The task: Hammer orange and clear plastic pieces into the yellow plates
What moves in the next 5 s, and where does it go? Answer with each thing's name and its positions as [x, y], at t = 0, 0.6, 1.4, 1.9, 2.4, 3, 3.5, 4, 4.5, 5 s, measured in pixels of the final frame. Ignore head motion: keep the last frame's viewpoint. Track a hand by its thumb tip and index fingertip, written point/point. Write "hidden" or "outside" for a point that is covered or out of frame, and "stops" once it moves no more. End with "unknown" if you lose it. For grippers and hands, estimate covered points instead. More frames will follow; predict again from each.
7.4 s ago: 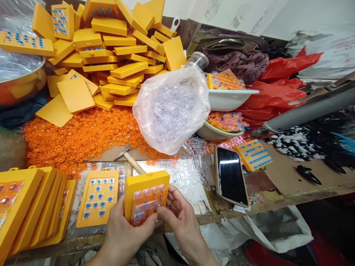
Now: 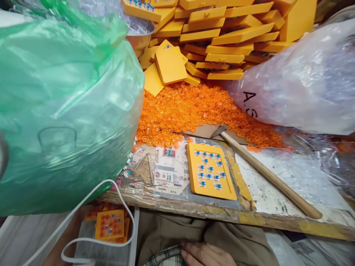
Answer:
hammer with wooden handle: [263, 170] [263, 170] [299, 185] [298, 189] [298, 192] [300, 183] [283, 184] [271, 186] [269, 185] [298, 180]

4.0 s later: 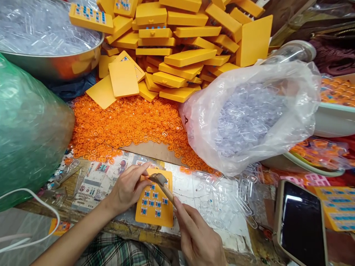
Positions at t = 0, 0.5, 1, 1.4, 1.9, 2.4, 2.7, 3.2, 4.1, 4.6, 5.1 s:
hammer with wooden handle: [173, 200] [172, 199] [193, 199] [199, 206] [180, 202] [188, 203] [199, 205] [198, 209] [195, 210] [211, 214] [196, 219]
left hand: [148, 181]/[150, 162] [148, 181]/[149, 160] [140, 150]/[142, 147] [142, 147]/[145, 150] [156, 184]/[163, 168] [154, 173]/[156, 158] [154, 145]/[158, 149] [168, 183]/[175, 172] [170, 180]/[172, 164] [167, 154]/[173, 159] [164, 192]/[176, 179]
right hand: [185, 220]/[178, 199] [186, 217]/[174, 197] [189, 212]/[196, 196] [193, 215]/[200, 199] [189, 220]/[183, 199] [191, 217]/[190, 197] [195, 214]/[199, 197] [198, 223]/[204, 203] [198, 223]/[197, 202] [205, 222]/[214, 205] [200, 238]/[200, 216]

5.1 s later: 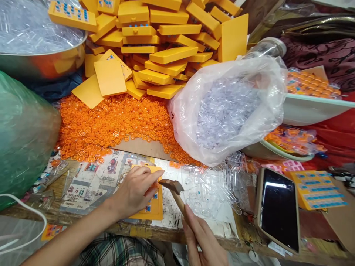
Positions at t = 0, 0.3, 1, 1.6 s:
hammer with wooden handle: [183, 208] [185, 212] [192, 211] [193, 209]
left hand: [153, 185]/[163, 172] [153, 184]/[162, 167] [157, 181]/[164, 167] [154, 147]/[156, 149]
right hand: [187, 226]/[186, 205] [193, 233]/[187, 212] [192, 225]/[195, 205] [190, 218]/[195, 202]

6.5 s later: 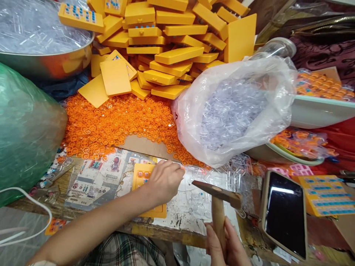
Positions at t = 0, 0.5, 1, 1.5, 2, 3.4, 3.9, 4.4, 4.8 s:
hammer with wooden handle: hidden [206, 218] [189, 222] [191, 222] [194, 221] hidden hidden [176, 227] [179, 199]
left hand: [178, 178]/[180, 181] [155, 150]/[157, 148] [152, 191]/[161, 184] [146, 198]/[160, 181] [147, 138]/[150, 138] [135, 209]/[137, 189] [134, 208]/[134, 185] [134, 206]/[132, 182] [142, 189]/[132, 164]

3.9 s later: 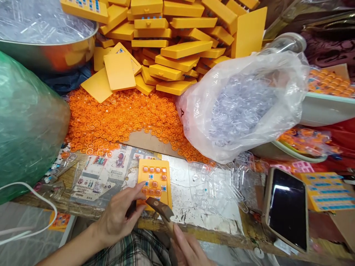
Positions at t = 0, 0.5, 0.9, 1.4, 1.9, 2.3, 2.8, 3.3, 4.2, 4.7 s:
yellow plate with blue squares: [154, 185] [154, 185] [154, 182] [153, 184] [155, 192] [161, 198] [156, 195] [147, 184] [156, 191] [159, 197]
hammer with wooden handle: hidden [183, 223] [186, 196] [191, 216] stops
left hand: [141, 204]/[142, 181] [141, 202]/[139, 178] [148, 186]/[138, 161] [151, 180]/[138, 160] [151, 191]/[154, 173] [153, 195]/[158, 177] [150, 190]/[153, 174] [139, 182]/[139, 163] [148, 186]/[150, 171] [150, 199]/[148, 182]

